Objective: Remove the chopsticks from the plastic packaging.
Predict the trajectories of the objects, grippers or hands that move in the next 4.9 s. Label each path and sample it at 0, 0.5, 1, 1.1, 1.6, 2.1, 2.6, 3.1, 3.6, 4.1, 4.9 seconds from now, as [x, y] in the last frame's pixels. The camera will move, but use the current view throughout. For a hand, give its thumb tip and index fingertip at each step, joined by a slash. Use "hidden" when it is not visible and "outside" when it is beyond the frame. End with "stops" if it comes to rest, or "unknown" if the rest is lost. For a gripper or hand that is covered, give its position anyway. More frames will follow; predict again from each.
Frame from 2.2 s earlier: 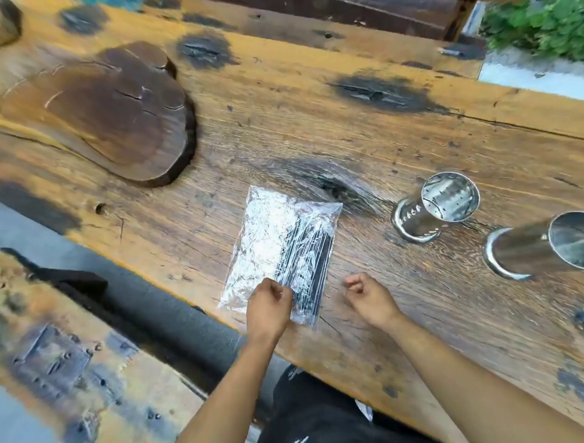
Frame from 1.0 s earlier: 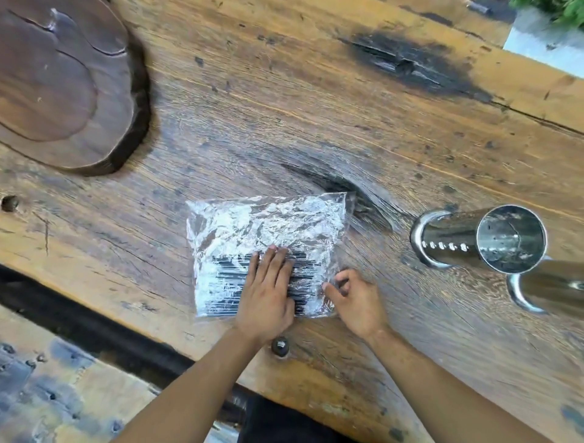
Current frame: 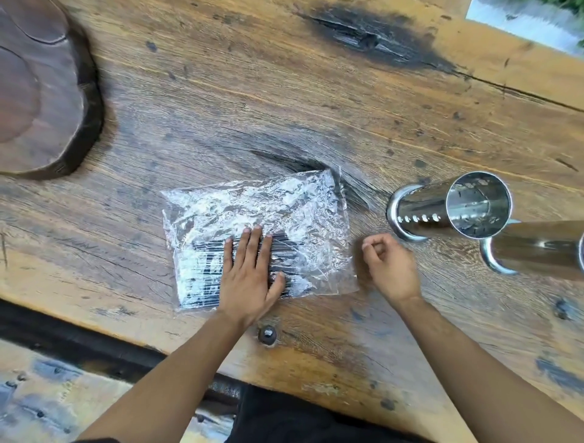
clear plastic bag: [259, 239] [255, 240] [258, 240] [258, 239] [263, 242] [263, 250] [277, 253] [285, 249] [286, 254] [285, 258] [261, 257]
bundle of black wrapped chopsticks: [245, 269] [244, 270] [248, 266] [248, 266] [249, 264] [247, 268] [260, 267] [267, 267] [266, 269] [276, 271] [298, 267]
left hand: [282, 270]/[265, 234] [274, 299]/[237, 243] [274, 298]/[240, 235] [270, 296]/[241, 240] [274, 289]/[244, 248] [270, 283]/[247, 256] [268, 287]/[263, 246] [280, 281]/[271, 244] [278, 286]/[272, 244] [272, 293]/[264, 256] [257, 287]/[244, 264]
right hand: [366, 244]/[363, 246] [312, 262]/[307, 239] [293, 280]/[285, 227] [291, 281]/[282, 229] [296, 285]/[279, 233] [289, 260]/[283, 249] [312, 274]/[292, 256] [313, 279]/[300, 248] [305, 287]/[299, 254] [310, 283]/[312, 271] [318, 289]/[327, 255]

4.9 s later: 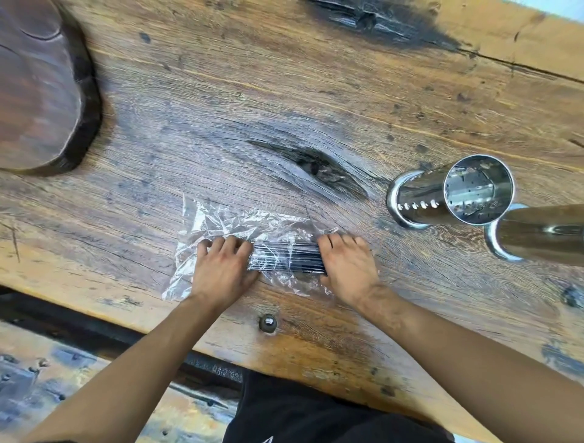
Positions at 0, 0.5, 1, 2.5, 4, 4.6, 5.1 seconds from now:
clear plastic bag: [260, 247] [241, 246] [225, 250] [217, 244] [223, 244] [221, 244] [227, 243]
bundle of black wrapped chopsticks: [297, 257] [315, 264] [352, 260] [291, 248] [306, 244] [283, 229] [268, 246]
left hand: [256, 276]/[243, 254] [249, 283]/[228, 254] [234, 286]/[203, 253] [253, 291]/[215, 258] [251, 291]/[217, 261] [244, 281]/[229, 274] [253, 282]/[239, 282]
right hand: [317, 278]/[326, 244] [335, 279]/[330, 255] [352, 288]/[351, 265] [298, 266]/[303, 237] [322, 271]/[308, 248] [295, 259]/[297, 244] [283, 263]/[275, 233]

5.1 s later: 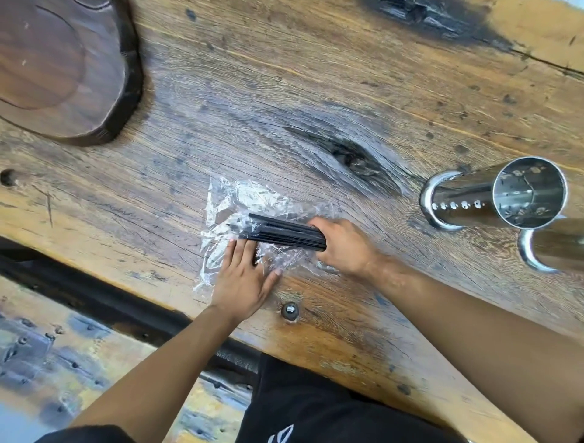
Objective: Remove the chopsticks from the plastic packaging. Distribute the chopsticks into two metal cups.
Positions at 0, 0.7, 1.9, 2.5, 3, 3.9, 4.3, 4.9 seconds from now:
clear plastic bag: [255, 228] [260, 231] [273, 214] stops
bundle of black wrapped chopsticks: [297, 235] [301, 241] [436, 304] [467, 346] [508, 385] [511, 371] [499, 362] [495, 353]
small bunch of brown wrapped chopsticks: hidden hidden hidden hidden hidden hidden [562, 351] [574, 354]
left hand: [280, 269]/[262, 268] [279, 272]/[258, 268] [396, 320]/[360, 276] [519, 346]/[476, 317] [536, 358]/[517, 342] [546, 353]/[517, 314] [535, 345]/[504, 310] [537, 340]/[503, 302]
right hand: [310, 252]/[305, 222] [320, 257]/[318, 234] [419, 340]/[427, 336] [453, 381]/[452, 350] [578, 392]/[533, 395] [568, 342]/[557, 333] [567, 337]/[559, 330] [550, 317]/[539, 317]

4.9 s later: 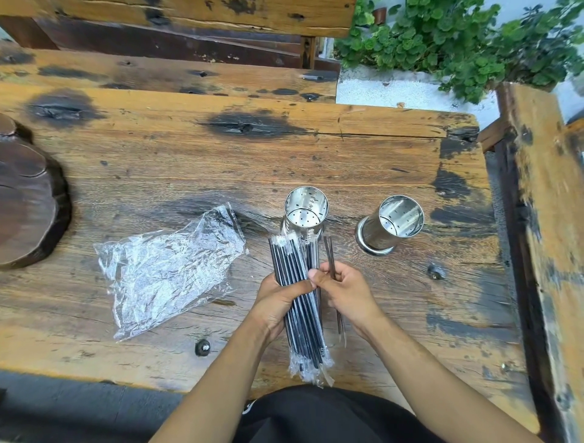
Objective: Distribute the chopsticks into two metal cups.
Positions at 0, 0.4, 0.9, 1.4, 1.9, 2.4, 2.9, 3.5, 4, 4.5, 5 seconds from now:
bundle of black wrapped chopsticks: [299, 306] [294, 305] [304, 301] [300, 302] [295, 306] [302, 303] [300, 304] [301, 298] [301, 298] [298, 294] [291, 298]
small bunch of brown wrapped chopsticks: [335, 288] [330, 280] [335, 280] [333, 280] [333, 272] [338, 273] [345, 272] [338, 270] [339, 269] [345, 266] [350, 266]
left hand: [317, 288]/[310, 275] [312, 286]/[311, 282] [319, 285]/[311, 268] [315, 289]/[309, 275] [306, 291]/[315, 278] [314, 288]/[313, 273] [313, 285]/[305, 273] [320, 285]/[313, 272] [314, 285]/[307, 270] [312, 278]/[304, 270] [305, 285]/[296, 276]
right hand: [311, 269]/[312, 273] [325, 264]/[316, 265] [316, 270]/[317, 266] [324, 261]/[315, 258] [305, 264]/[303, 259] [307, 269]/[310, 264] [320, 262]/[318, 262] [313, 264]/[312, 260] [311, 264]/[314, 262] [331, 251]/[328, 249] [335, 244]/[335, 243]

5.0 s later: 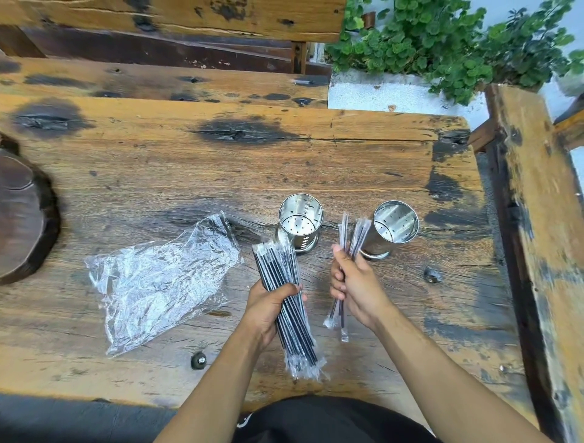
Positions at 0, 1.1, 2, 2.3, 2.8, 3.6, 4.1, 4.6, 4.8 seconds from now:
bundle of black wrapped chopsticks: [287, 308] [297, 309] [305, 308] [300, 306] [301, 311] [299, 311] [292, 307] stops
small bunch of brown wrapped chopsticks: [347, 274] [339, 271] [337, 272] [341, 270] [327, 279] [316, 275] [342, 277] [338, 271] [339, 271]
left hand: [301, 294]/[293, 285] [304, 290]/[294, 282] [318, 287]/[308, 276] [316, 288]/[308, 278] [300, 265]/[309, 279] [318, 293]/[313, 294] [307, 288]/[310, 288] [309, 289]/[312, 280] [310, 288]/[314, 279]
right hand: [330, 253]/[330, 251] [316, 260]/[319, 266] [305, 268]/[321, 278] [312, 262]/[316, 268] [299, 273]/[300, 278] [302, 278]/[291, 274] [314, 266]/[311, 264] [307, 270]/[311, 271] [313, 266]/[314, 269]

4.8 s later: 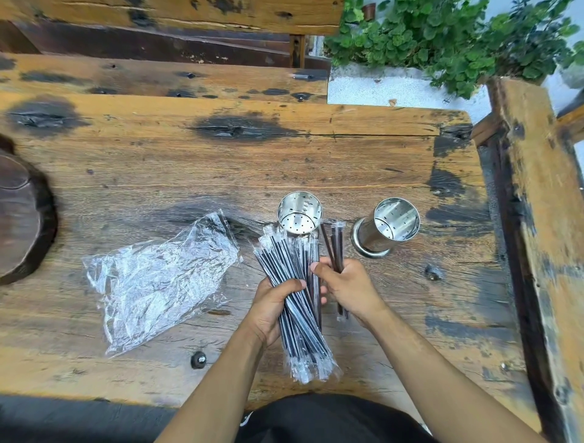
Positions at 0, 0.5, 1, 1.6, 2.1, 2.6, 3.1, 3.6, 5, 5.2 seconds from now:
bundle of black wrapped chopsticks: [294, 303] [296, 307] [297, 306] [296, 306] [298, 308] [293, 310] [302, 310] [302, 312] [295, 315] [294, 313]
small bunch of brown wrapped chopsticks: [339, 270] [349, 264] [340, 275] [345, 276] [343, 279] [352, 269] [347, 266] [352, 264] [338, 267] [342, 269]
left hand: [309, 288]/[313, 278] [308, 288]/[311, 286] [315, 289]/[312, 280] [316, 290]/[303, 282] [314, 294]/[307, 280] [309, 295]/[304, 286] [320, 300]/[317, 288] [326, 306]/[314, 290] [309, 297]/[318, 289] [308, 295]/[314, 282]
right hand: [312, 265]/[313, 269] [336, 252]/[326, 256] [309, 269]/[312, 273] [333, 256]/[327, 256] [312, 274]/[314, 275] [342, 256]/[332, 261] [316, 251]/[318, 249] [324, 257]/[324, 258] [315, 257]/[311, 257] [310, 261]/[312, 264]

